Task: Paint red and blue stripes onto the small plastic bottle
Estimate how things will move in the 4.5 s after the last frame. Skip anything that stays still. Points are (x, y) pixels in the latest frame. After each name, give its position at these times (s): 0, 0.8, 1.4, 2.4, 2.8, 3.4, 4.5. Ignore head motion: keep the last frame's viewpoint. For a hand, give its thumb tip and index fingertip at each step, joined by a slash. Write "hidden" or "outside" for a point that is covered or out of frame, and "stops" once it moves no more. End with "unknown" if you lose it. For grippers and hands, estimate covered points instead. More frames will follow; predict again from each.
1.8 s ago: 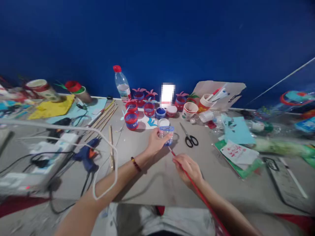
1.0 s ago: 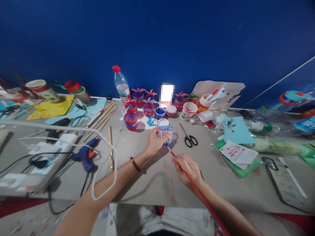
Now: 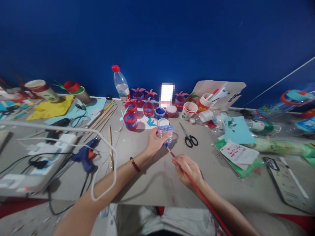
long red paintbrush: (198, 189) (199, 190) (198, 190) (201, 189) (200, 189) (201, 188) (221, 148)
left hand: (171, 133)/(164, 133) (171, 133)/(164, 133) (171, 133)/(164, 132) (171, 133)/(164, 133) (172, 133)/(164, 133) (171, 134)/(164, 133) (163, 126)/(162, 130)
right hand: (177, 162)/(171, 163) (178, 161)/(173, 163) (177, 163)/(171, 165) (179, 162)/(174, 163) (179, 162)/(173, 161) (179, 161)/(173, 161) (188, 140)/(184, 142)

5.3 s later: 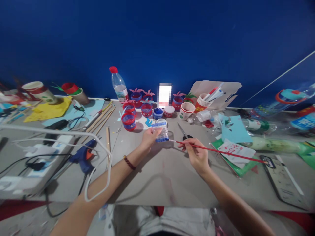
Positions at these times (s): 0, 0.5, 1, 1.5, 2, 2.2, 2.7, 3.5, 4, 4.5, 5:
small clear cut plastic bottle with blue stripes: (161, 132) (161, 132) (160, 131) (160, 131) (160, 131) (160, 131) (160, 131) (159, 131) (159, 131) (170, 140) (171, 142)
long red paintbrush: (214, 150) (216, 161) (215, 169) (211, 182) (212, 182) (213, 180) (212, 179) (213, 179) (213, 179) (199, 163) (199, 162)
left hand: (163, 128)/(160, 132) (163, 127)/(161, 131) (162, 126)/(160, 131) (162, 126)/(160, 131) (161, 126)/(160, 131) (162, 126)/(159, 132) (162, 126)/(160, 131) (160, 126)/(160, 129) (160, 126)/(160, 129) (171, 137)/(173, 133) (176, 147)/(174, 136)
right hand: (185, 142)/(182, 144) (185, 146)/(181, 148) (181, 149)/(178, 150) (179, 153)/(175, 151) (179, 152)/(174, 151) (181, 151)/(177, 150) (180, 152)/(176, 150) (181, 153)/(176, 151) (182, 152)/(177, 149) (180, 145)/(185, 142) (177, 145)/(183, 139)

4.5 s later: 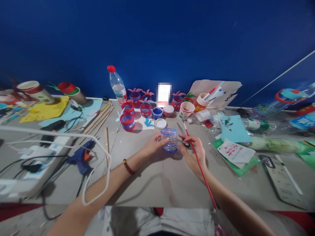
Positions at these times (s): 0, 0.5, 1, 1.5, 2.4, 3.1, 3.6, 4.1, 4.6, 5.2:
small clear cut plastic bottle with blue stripes: (169, 140) (171, 142) (163, 132) (159, 130) stops
long red paintbrush: (199, 164) (198, 163) (204, 164) (204, 180) (202, 185) (201, 185) (203, 185) stops
left hand: (170, 138)/(172, 134) (175, 147)/(174, 136) (166, 132)/(166, 129) (159, 126)/(161, 128) stops
right hand: (179, 145)/(184, 142) (176, 146)/(182, 140) (187, 143)/(181, 139) (183, 156)/(176, 151) (179, 157)/(171, 153) (179, 158)/(170, 153) (180, 160)/(171, 156) (180, 158)/(172, 154) stops

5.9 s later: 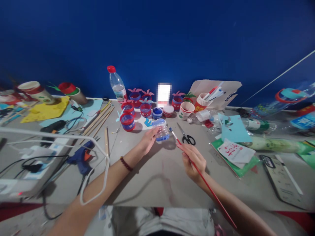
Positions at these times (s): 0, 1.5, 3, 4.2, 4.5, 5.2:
long red paintbrush: (201, 175) (203, 178) (202, 185) (211, 176) (212, 184) (206, 185)
right hand: (184, 154)/(178, 147) (182, 154)/(174, 149) (178, 159)/(171, 156) (181, 155)/(178, 154) (179, 155)/(179, 156) (178, 156)/(175, 157)

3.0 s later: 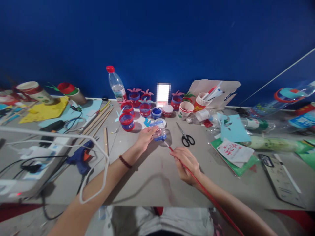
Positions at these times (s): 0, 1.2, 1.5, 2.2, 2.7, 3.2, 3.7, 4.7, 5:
long red paintbrush: (201, 184) (210, 175) (211, 183) (205, 184) (206, 184) (206, 184) (207, 184) (205, 179) (207, 179)
right hand: (177, 158)/(170, 156) (180, 154)/(177, 153) (179, 155)/(178, 155) (177, 156)/(174, 157) (177, 155)/(174, 156) (177, 157)/(175, 156) (177, 155)/(175, 155) stops

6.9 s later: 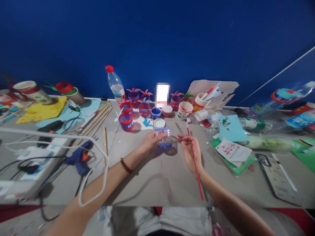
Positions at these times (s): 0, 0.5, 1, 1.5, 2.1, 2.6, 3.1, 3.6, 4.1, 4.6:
small clear cut plastic bottle with blue stripes: (163, 138) (156, 130) stops
long red paintbrush: (194, 161) (201, 176) (199, 181) (201, 183) (203, 182) (207, 176) (202, 183) (200, 183) (201, 181) (203, 183)
left hand: (167, 136)/(169, 135) (153, 124)/(158, 126) (155, 125)/(159, 126) (160, 128)/(161, 130) stops
right hand: (180, 142)/(181, 141) (183, 157)/(174, 150) (177, 157)/(170, 155) (178, 158)/(172, 158) (179, 157)/(172, 157) (182, 153)/(176, 155) (181, 158)/(174, 157) (179, 158)/(172, 156) (178, 159)/(170, 153) (177, 157)/(169, 154)

